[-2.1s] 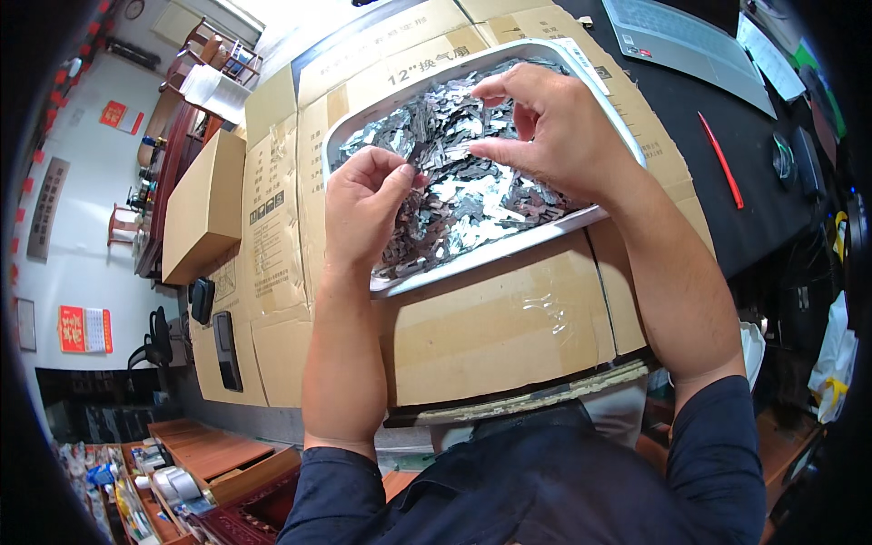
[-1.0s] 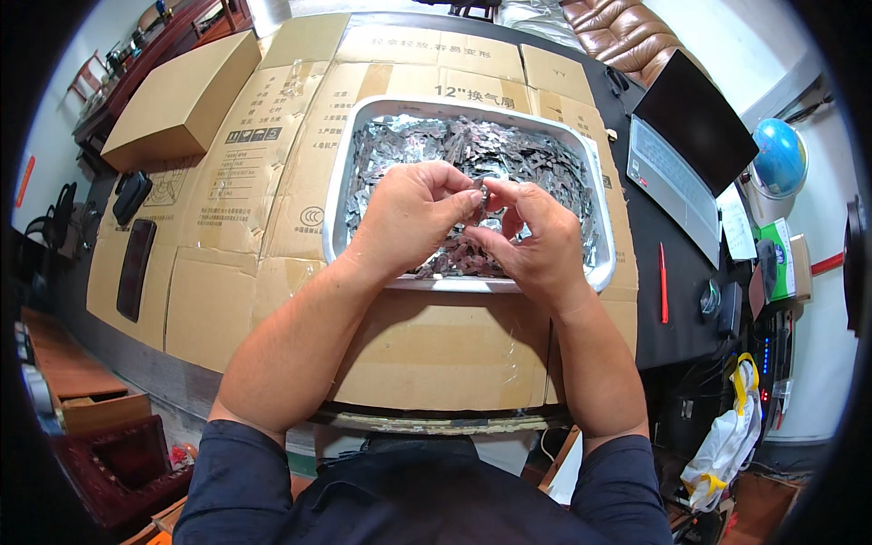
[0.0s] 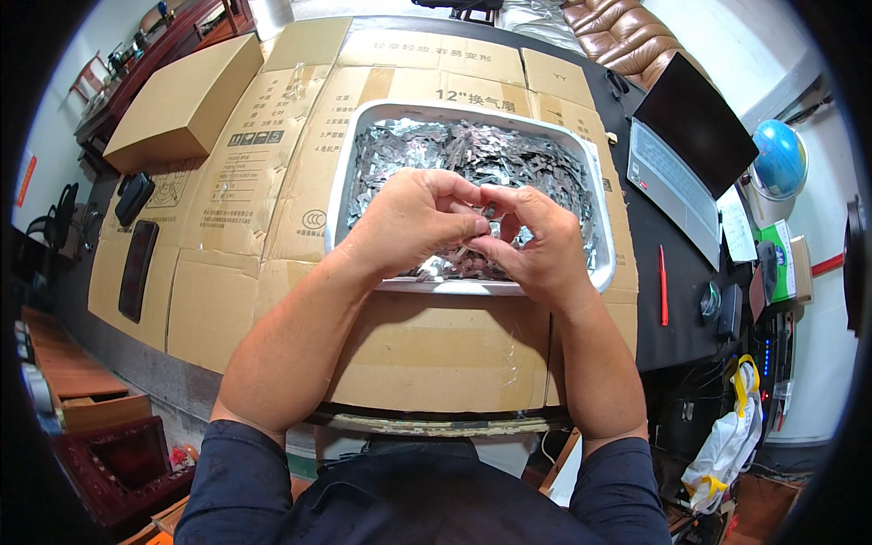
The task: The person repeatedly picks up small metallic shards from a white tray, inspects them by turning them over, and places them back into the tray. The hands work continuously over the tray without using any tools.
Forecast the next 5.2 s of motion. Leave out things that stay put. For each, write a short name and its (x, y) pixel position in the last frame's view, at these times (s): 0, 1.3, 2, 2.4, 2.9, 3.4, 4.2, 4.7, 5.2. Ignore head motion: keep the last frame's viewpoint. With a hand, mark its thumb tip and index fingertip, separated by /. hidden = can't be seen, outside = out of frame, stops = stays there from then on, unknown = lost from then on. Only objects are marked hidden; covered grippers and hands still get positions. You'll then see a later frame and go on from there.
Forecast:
small stack of metal shards: (488, 215) hidden hidden hidden (482, 210) (484, 209) (511, 186) (492, 204) (483, 218)
left hand: (480, 222)/(485, 210) (445, 208)/(462, 178) (447, 179)/(453, 174) (468, 186)/(466, 175) (478, 203)/(477, 192) (476, 219)/(480, 191) (495, 208)/(482, 225) (487, 214)/(484, 196) (481, 226)/(476, 209)
right hand: (476, 240)/(481, 192) (519, 191)/(544, 155) (503, 204)/(527, 164) (476, 235)/(487, 189) (477, 239)/(485, 190) (478, 238)/(484, 194) (505, 199)/(515, 172) (477, 234)/(489, 184) (476, 241)/(478, 188)

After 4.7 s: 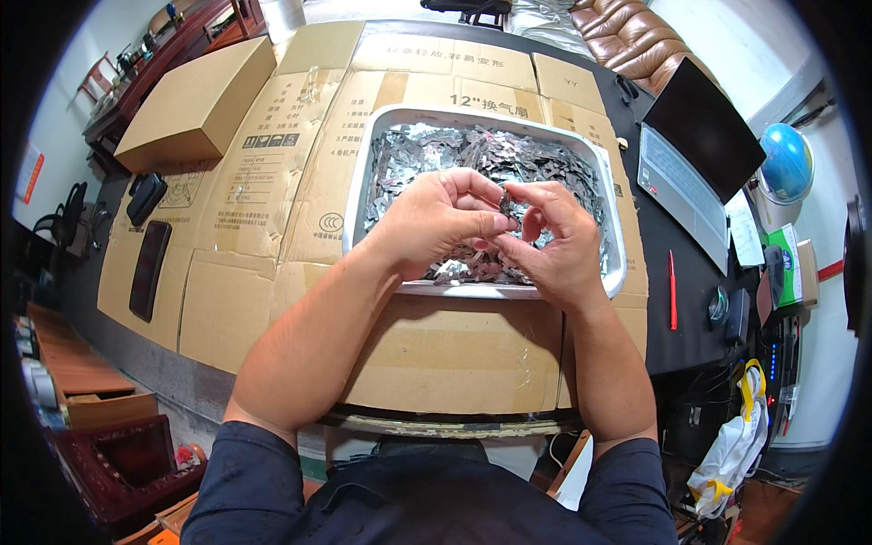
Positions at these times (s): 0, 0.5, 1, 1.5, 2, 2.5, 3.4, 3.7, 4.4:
small stack of metal shards: (508, 208) (499, 222) (491, 227) hidden hidden hidden (487, 217) (490, 217) (503, 226)
left hand: (503, 218)/(500, 200) (497, 230)/(492, 213) (489, 236)/(485, 221) (431, 291)/(449, 235) (421, 295)/(433, 282) (454, 213)/(458, 214) (484, 219)/(491, 191) (489, 217)/(489, 192) (500, 232)/(501, 220)
right hand: (493, 237)/(506, 189) (492, 245)/(495, 193) (482, 262)/(489, 211) (506, 233)/(522, 192) (513, 216)/(534, 178) (485, 264)/(490, 219) (487, 272)/(490, 214) (483, 264)/(492, 210) (490, 244)/(494, 203)

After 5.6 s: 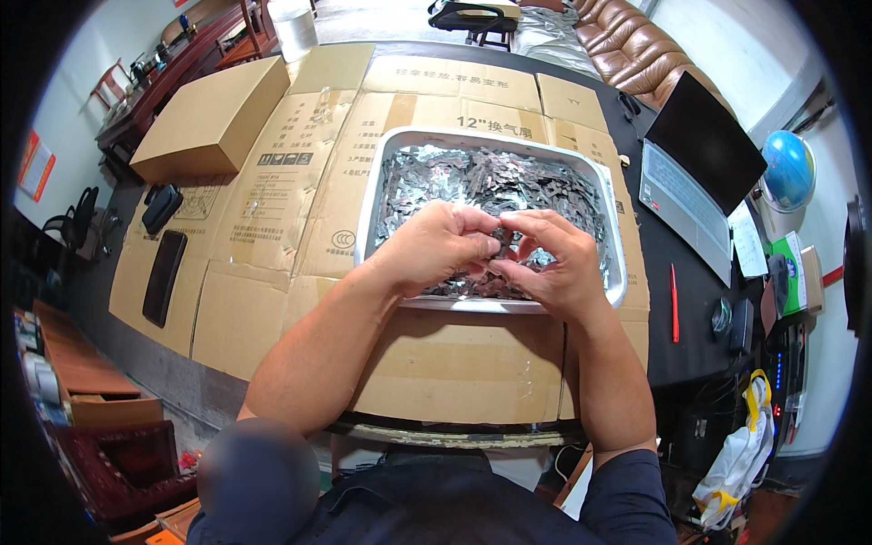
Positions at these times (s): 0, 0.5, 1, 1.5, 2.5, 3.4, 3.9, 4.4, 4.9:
left hand: (496, 246)/(510, 244) (506, 246)/(509, 214) (434, 192)/(432, 179) (459, 243)/(444, 225) (466, 213)/(469, 212) (494, 208)/(495, 199) (503, 218)/(506, 204) (506, 237)/(507, 228) (500, 241)/(499, 234)
right hand: (498, 262)/(503, 222) (494, 262)/(501, 219) (541, 210)/(561, 182) (534, 213)/(554, 183) (508, 250)/(504, 215) (499, 264)/(519, 199) (495, 264)/(517, 198) (498, 256)/(512, 206) (491, 261)/(510, 197)

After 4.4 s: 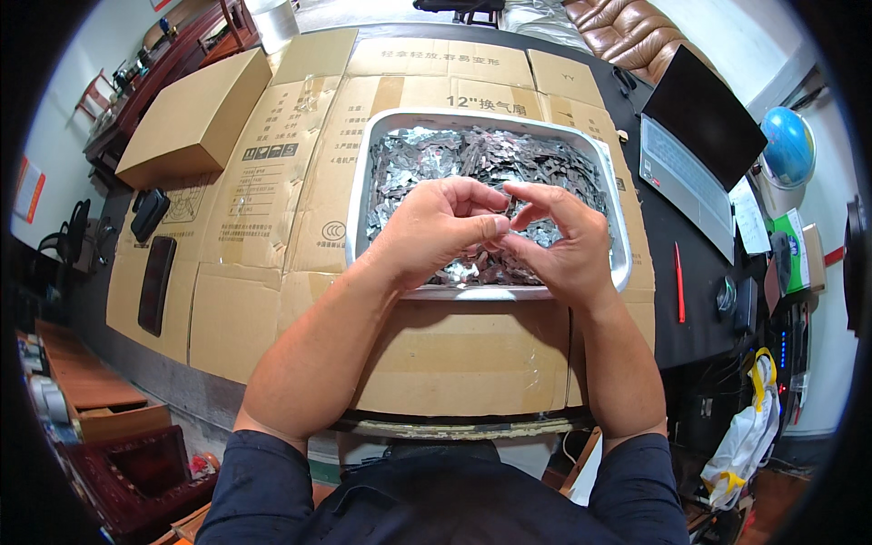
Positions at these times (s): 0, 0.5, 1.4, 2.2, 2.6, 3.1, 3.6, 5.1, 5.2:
small stack of metal shards: (508, 215) (499, 208) (502, 217) (509, 221) (535, 210) (546, 212) (543, 197) (520, 203) (509, 208)
left hand: (504, 220)/(504, 210) (498, 223)/(497, 216) (497, 215)/(495, 223) (499, 210)/(505, 227) (515, 207)/(520, 228) (405, 120)/(399, 105) (416, 156)/(414, 153) (437, 162)/(432, 165) (466, 184)/(458, 187)
right hand: (497, 240)/(509, 187) (490, 246)/(506, 177) (496, 255)/(501, 202) (503, 246)/(502, 201) (539, 231)/(538, 186) (545, 233)/(538, 188) (536, 217)/(535, 178) (501, 224)/(518, 181) (492, 232)/(510, 187)

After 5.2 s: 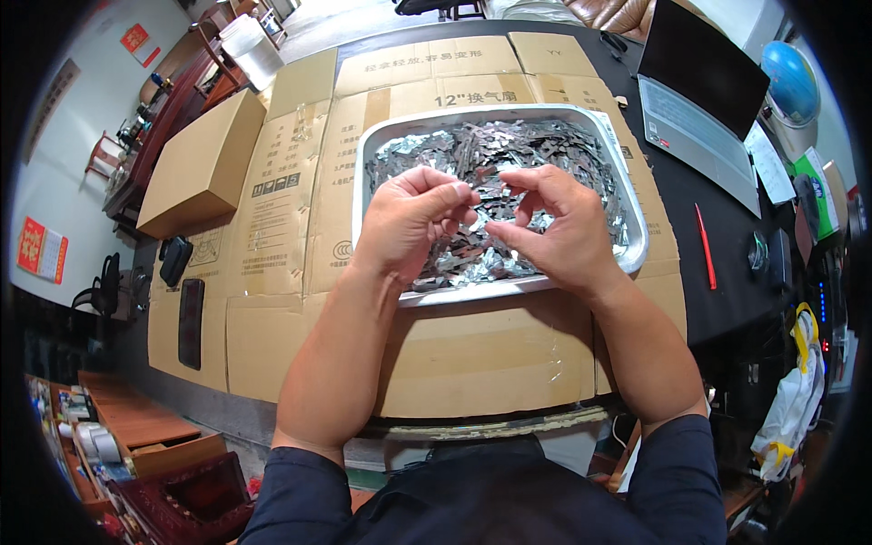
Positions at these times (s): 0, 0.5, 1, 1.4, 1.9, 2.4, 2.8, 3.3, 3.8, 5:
small stack of metal shards: (505, 200) (500, 209) (512, 205) (527, 210) (516, 209) (487, 187) (413, 155) (410, 160) (442, 168) (497, 188)
left hand: (458, 183)/(452, 188) (485, 209)/(486, 208) (482, 200)/(489, 204) (505, 216)/(508, 216) (515, 224)/(514, 209) (486, 204)/(488, 186) (409, 168)/(420, 151) (407, 169)/(416, 154) (440, 178)/(444, 166) (499, 206)/(494, 189)
right hand: (493, 227)/(502, 179) (490, 235)/(499, 185) (509, 240)/(504, 181) (527, 243)/(518, 182) (508, 250)/(499, 178) (565, 163)/(554, 152) (575, 167)/(572, 156) (553, 203)/(550, 192) (541, 205)/(544, 201) (519, 198)/(525, 198)

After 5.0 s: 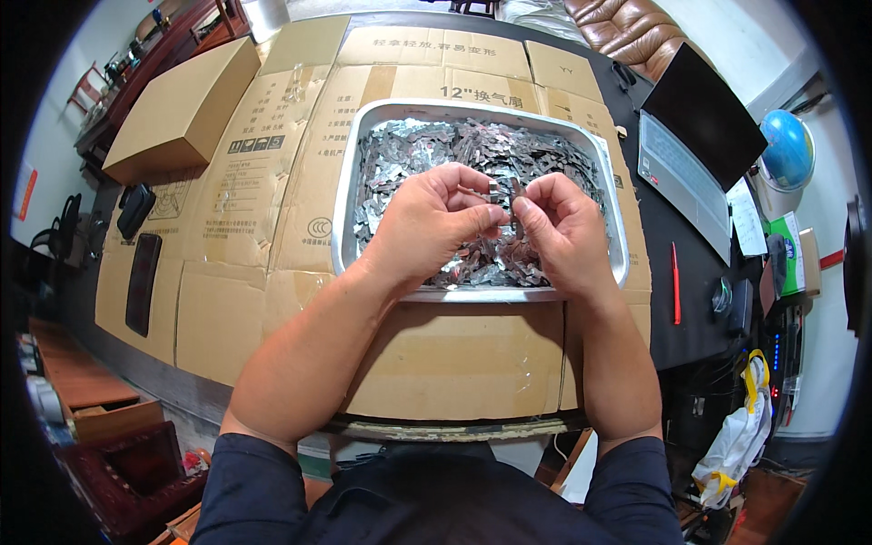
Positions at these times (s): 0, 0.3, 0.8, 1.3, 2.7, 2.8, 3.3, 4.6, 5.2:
small stack of metal shards: (496, 192) (501, 197) (498, 200) (500, 199) (446, 101) (421, 79) (346, 79) (498, 158) (505, 198)
left hand: (496, 210)/(492, 192) (503, 216)/(500, 204) (498, 215)/(497, 202) (496, 216)/(496, 200) (457, 124)/(454, 108) (435, 94)/(435, 87) (359, 90)/(358, 81) (502, 177)/(504, 163) (508, 220)/(513, 191)
right hand: (515, 206)/(521, 207) (508, 209)/(513, 211) (510, 221)/(511, 210) (499, 238)/(501, 186) (449, 402)/(468, 382) (453, 391)/(466, 381) (455, 381)/(462, 377) (486, 199)/(498, 144) (498, 233)/(499, 172)

